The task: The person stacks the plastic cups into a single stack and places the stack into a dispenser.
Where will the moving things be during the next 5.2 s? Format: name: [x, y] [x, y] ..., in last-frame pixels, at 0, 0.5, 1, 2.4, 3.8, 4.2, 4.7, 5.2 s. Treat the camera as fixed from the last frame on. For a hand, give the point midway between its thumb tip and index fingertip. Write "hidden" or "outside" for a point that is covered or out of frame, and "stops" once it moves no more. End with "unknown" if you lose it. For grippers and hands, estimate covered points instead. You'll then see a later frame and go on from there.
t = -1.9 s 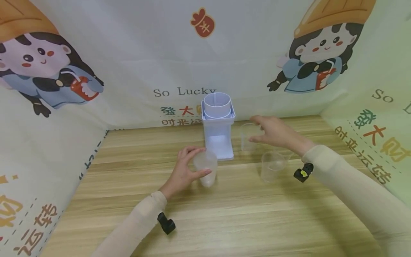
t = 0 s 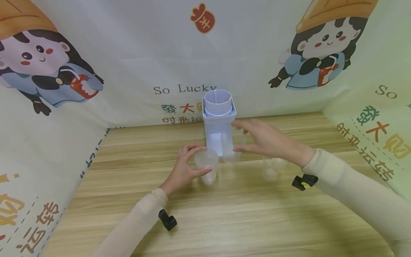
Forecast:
clear plastic cup: [234, 143] [228, 141] [221, 138] [207, 149] [206, 159] [207, 160] hidden hidden
right hand: [227, 136] [222, 132] [216, 129] [199, 141] [200, 152] [204, 150] [224, 142] [255, 133]

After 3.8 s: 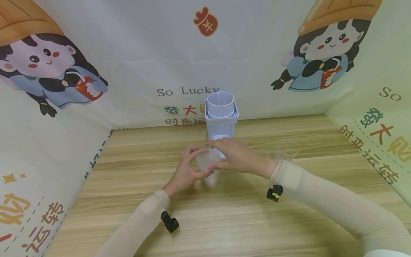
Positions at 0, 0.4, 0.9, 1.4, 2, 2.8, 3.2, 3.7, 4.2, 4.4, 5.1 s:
clear plastic cup: [286, 151] [286, 151] [286, 151] [286, 151] [285, 149] [281, 144] [270, 138] [261, 141] [252, 146] [247, 146] [229, 138]
right hand: [202, 153] [206, 151] [227, 144] [257, 135] [273, 145] [268, 139] [262, 131] [253, 134] [243, 139] [238, 138] [222, 129]

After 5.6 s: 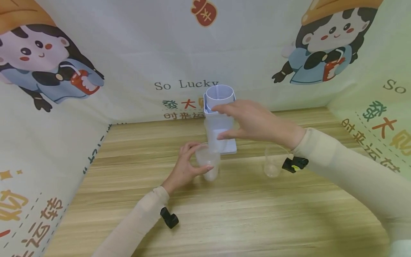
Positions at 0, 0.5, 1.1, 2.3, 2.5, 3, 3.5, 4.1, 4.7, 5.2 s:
clear plastic cup: [217, 133] [209, 138] [207, 148] [208, 155] [208, 156] hidden hidden hidden hidden hidden
clear plastic cup: [275, 161] [275, 161] [275, 161] [275, 161] [275, 161] [275, 161] [275, 161] [279, 163] [273, 161] [257, 159]
right hand: [210, 124] [202, 129] [199, 141] [200, 150] [204, 148] [229, 143] [256, 146] [264, 153] [260, 148] [247, 145]

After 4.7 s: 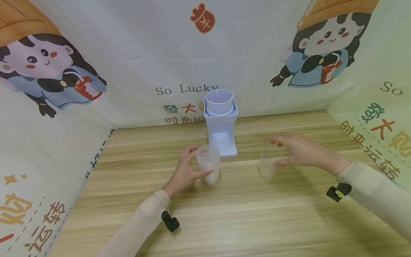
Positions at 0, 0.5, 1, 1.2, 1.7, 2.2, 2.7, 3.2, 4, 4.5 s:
clear plastic cup: [270, 161] [255, 159] [238, 160] [234, 159] [231, 146] [224, 134] [206, 139] [204, 146] [206, 154] hidden
right hand: [260, 150] [247, 148] [231, 150] [228, 149] [224, 137] [218, 125] [202, 130] [199, 139] [199, 151] [201, 151]

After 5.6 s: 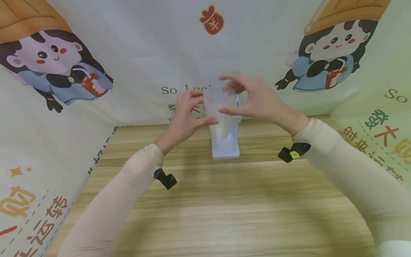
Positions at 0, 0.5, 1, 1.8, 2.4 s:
stack of translucent plastic cups: [219, 112] [224, 78] [223, 77] [224, 92] [225, 102]
left hand: [210, 113] [212, 81] [211, 82] [213, 97] [214, 98]
right hand: [214, 98] [220, 64] [218, 66] [218, 82] [219, 92]

